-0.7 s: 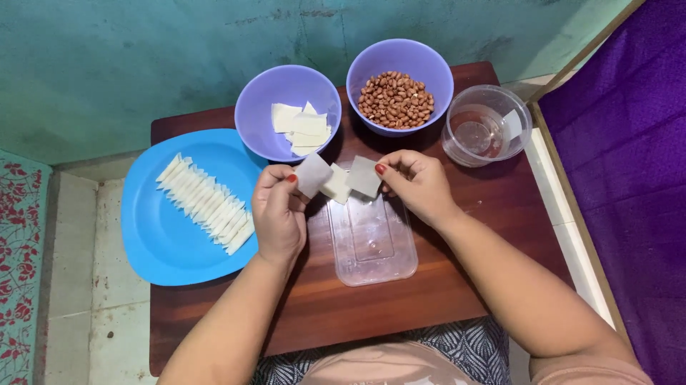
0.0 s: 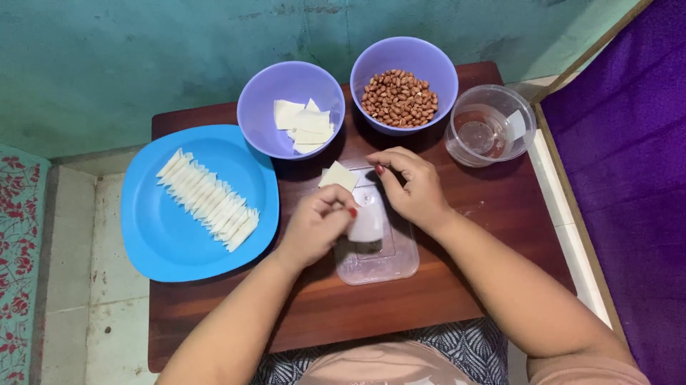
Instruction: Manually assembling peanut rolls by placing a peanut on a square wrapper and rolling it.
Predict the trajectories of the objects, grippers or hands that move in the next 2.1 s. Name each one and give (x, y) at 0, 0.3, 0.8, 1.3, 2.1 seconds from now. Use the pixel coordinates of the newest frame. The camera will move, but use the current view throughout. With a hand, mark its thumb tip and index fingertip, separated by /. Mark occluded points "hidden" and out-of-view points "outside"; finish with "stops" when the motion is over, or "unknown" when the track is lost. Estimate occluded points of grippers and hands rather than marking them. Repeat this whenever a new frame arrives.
left hand: (349, 216)/(354, 211) (368, 228)/(371, 228) (355, 208)/(361, 201) (351, 225)/(354, 218) (352, 231)/(353, 223)
right hand: (378, 166)/(367, 158) (374, 175)/(363, 171) (388, 203)/(379, 203) (382, 218)/(383, 211) (426, 87)/(422, 76)

